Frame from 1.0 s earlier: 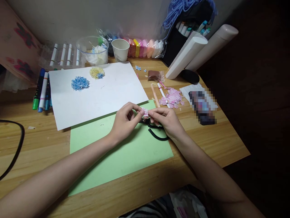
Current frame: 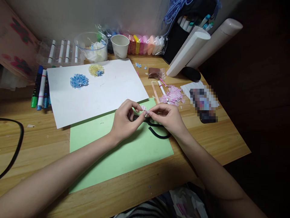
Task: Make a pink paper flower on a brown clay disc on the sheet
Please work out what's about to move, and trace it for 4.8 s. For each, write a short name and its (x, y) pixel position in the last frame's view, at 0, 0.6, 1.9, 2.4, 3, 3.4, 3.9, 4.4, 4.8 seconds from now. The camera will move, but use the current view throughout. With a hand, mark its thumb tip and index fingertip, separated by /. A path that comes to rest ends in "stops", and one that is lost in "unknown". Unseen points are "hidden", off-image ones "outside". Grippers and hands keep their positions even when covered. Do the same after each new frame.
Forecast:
left hand: (145, 113)/(142, 113) (144, 114)/(143, 115) (128, 105)/(131, 102) (137, 110)/(138, 110) (144, 110)/(143, 112) (144, 110)/(142, 113) (143, 111)/(143, 115) (143, 112)/(142, 114) (141, 112)/(139, 115)
right hand: (147, 114)/(148, 114) (148, 113)/(147, 116) (152, 104)/(149, 103) (148, 105)/(148, 106) (148, 110)/(147, 110) (147, 111)/(144, 111) (147, 112)/(143, 112) (146, 111)/(143, 111) (145, 112)/(140, 111)

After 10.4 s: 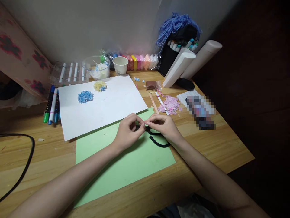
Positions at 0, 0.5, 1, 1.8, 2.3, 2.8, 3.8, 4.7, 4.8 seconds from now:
small pink paper piece: (146, 124) (145, 124) (146, 124) (148, 120) (148, 118) (147, 122) stops
left hand: (144, 124)/(143, 128) (144, 125)/(144, 127) (144, 125)/(144, 128) (139, 121)/(141, 120) (144, 122)/(150, 117) (144, 121)/(145, 123) (146, 120)/(144, 126) (146, 124)/(147, 125) (146, 123)/(147, 126)
right hand: (145, 123)/(144, 123) (145, 124)/(144, 123) (146, 123)/(145, 124) (149, 119)/(149, 119) (148, 118)/(148, 118) (147, 118)/(147, 120) (146, 122)/(148, 122) stops

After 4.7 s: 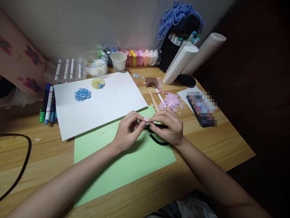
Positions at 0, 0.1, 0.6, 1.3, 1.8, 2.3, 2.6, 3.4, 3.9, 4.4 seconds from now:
left hand: (146, 122)/(147, 123) (145, 122)/(147, 124) (145, 122)/(145, 126) (144, 121)/(145, 126) (145, 121)/(144, 126) (145, 121)/(144, 126) (144, 121)/(144, 126) (144, 122)/(142, 127) stops

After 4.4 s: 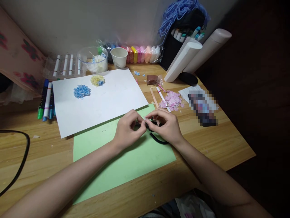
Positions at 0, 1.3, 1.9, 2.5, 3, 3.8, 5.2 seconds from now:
left hand: (144, 122)/(143, 126) (144, 120)/(146, 122) (147, 119)/(149, 121) (146, 116)/(145, 121) (145, 116)/(146, 120) (143, 116)/(144, 123) (147, 121)/(145, 124)
right hand: (147, 120)/(147, 119) (148, 120)/(147, 118) (151, 116)/(153, 118) (161, 104)/(164, 107) (154, 109)/(152, 106) (151, 119)/(147, 120) (151, 121)/(148, 121)

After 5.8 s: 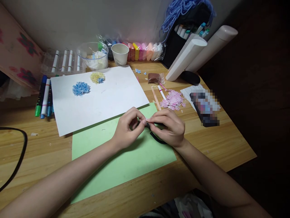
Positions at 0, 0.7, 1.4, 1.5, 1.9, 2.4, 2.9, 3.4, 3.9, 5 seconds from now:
left hand: (147, 119)/(145, 124) (145, 121)/(144, 125) (146, 123)/(144, 127) (146, 123)/(143, 127) (147, 124)/(144, 129) (146, 122)/(143, 127) (146, 123)/(144, 128) (147, 118)/(146, 116) (146, 120)/(145, 122) (148, 120)/(148, 120)
right hand: (150, 122)/(147, 121) (149, 123)/(147, 123) (149, 122)/(148, 123) (148, 122)/(147, 122) (148, 123)/(147, 124) (147, 122)/(146, 122) (148, 122)/(147, 124) (150, 115)/(151, 115) (148, 118)/(149, 119) (155, 120)/(148, 118)

